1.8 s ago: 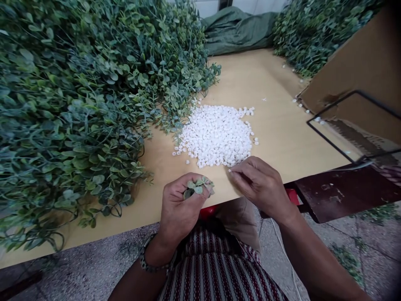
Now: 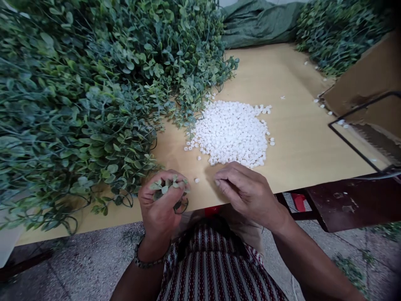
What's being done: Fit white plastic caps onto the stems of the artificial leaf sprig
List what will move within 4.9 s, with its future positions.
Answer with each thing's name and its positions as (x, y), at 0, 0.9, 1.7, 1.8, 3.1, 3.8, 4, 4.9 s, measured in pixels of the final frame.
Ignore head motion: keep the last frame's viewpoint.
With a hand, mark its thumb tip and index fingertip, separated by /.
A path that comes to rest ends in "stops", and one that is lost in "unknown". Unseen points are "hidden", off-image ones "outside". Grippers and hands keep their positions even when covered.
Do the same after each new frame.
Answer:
green artificial leaf sprig: (169, 187) (194, 190) (208, 184) (207, 184) (208, 187) (210, 187) (209, 188) (208, 191)
small white plastic cap: hidden (217, 180) (226, 179) (225, 180) (222, 182) (225, 182) (224, 183) (221, 186)
left hand: (184, 184)/(181, 186) (205, 190)/(207, 194) (219, 186)/(217, 196) (218, 186)/(215, 196) (219, 183)/(217, 195) (218, 188)/(219, 194) stops
right hand: (219, 182)/(214, 185) (218, 178)/(219, 183) (230, 180)/(230, 184) (229, 181)/(229, 185) (226, 187)/(221, 188) (230, 185)/(226, 189) (231, 186)/(226, 190) (225, 189)/(219, 193)

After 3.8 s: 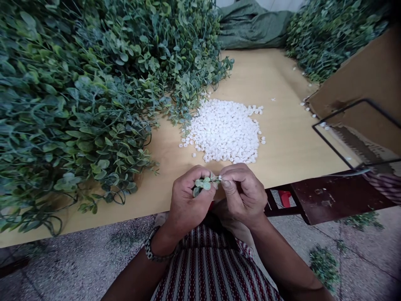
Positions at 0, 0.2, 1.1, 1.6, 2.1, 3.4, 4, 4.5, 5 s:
green artificial leaf sprig: (205, 183) (204, 184) (203, 186) (206, 183) (213, 182) (216, 180) (218, 185) (215, 184) (214, 185)
small white plastic cap: (220, 178) (219, 179) (216, 181) (224, 181) (229, 184) hidden hidden hidden hidden
left hand: (213, 184)/(214, 190) (215, 182)/(215, 190) (212, 182)/(214, 192) (213, 179)/(215, 183) (222, 179)/(227, 181) (223, 176)/(224, 180) (226, 180)/(231, 186) (224, 179)/(226, 185) (222, 180)/(225, 183)
right hand: (224, 180)/(221, 184) (225, 182)/(221, 185) (219, 185)/(214, 188) (227, 186)/(226, 189) (252, 168)/(247, 170) (237, 177)/(238, 181) (236, 179)/(237, 181) (234, 177)/(233, 180) (233, 178)/(232, 180)

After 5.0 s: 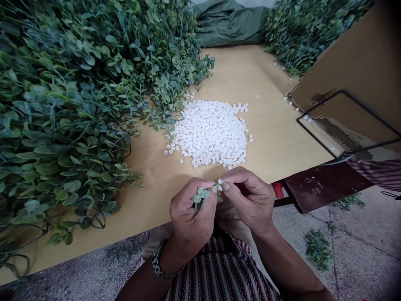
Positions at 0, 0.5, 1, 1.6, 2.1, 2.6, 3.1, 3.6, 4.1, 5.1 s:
green artificial leaf sprig: (204, 195) (205, 197) (206, 197) (207, 197) (207, 196) (216, 195) (224, 203) (222, 200) (219, 201) (224, 206)
small white plastic cap: (220, 181) (219, 181) (218, 184) (220, 185) (219, 187) (230, 189) (234, 191) (239, 194) (236, 194) hidden
left hand: (211, 188)/(214, 191) (213, 189)/(219, 191) (213, 189)/(220, 191) (214, 189)/(218, 197) (213, 188)/(219, 194) (221, 195)/(221, 192) (226, 198)/(231, 209) (218, 191)/(225, 197) (213, 192)/(220, 199) (226, 193)/(232, 201)
right hand: (223, 184)/(222, 188) (222, 186)/(219, 187) (221, 189)/(217, 186) (222, 188)/(218, 187) (220, 191)/(215, 187) (233, 196)/(230, 186) (240, 194)/(236, 195) (233, 169)/(230, 173) (230, 173)/(226, 177) (232, 193)/(233, 190)

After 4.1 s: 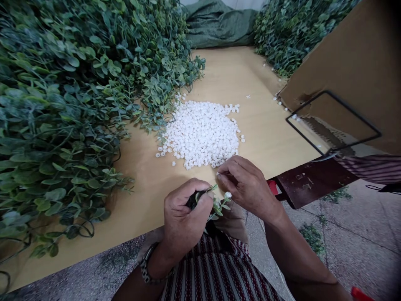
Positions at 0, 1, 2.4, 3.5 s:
left hand: (206, 194)/(212, 201) (217, 195)/(224, 203) (213, 193)/(220, 205) (211, 192)/(219, 201)
right hand: (222, 174)/(219, 178) (224, 194)/(224, 191) (220, 191)/(226, 192) (221, 190)/(223, 194)

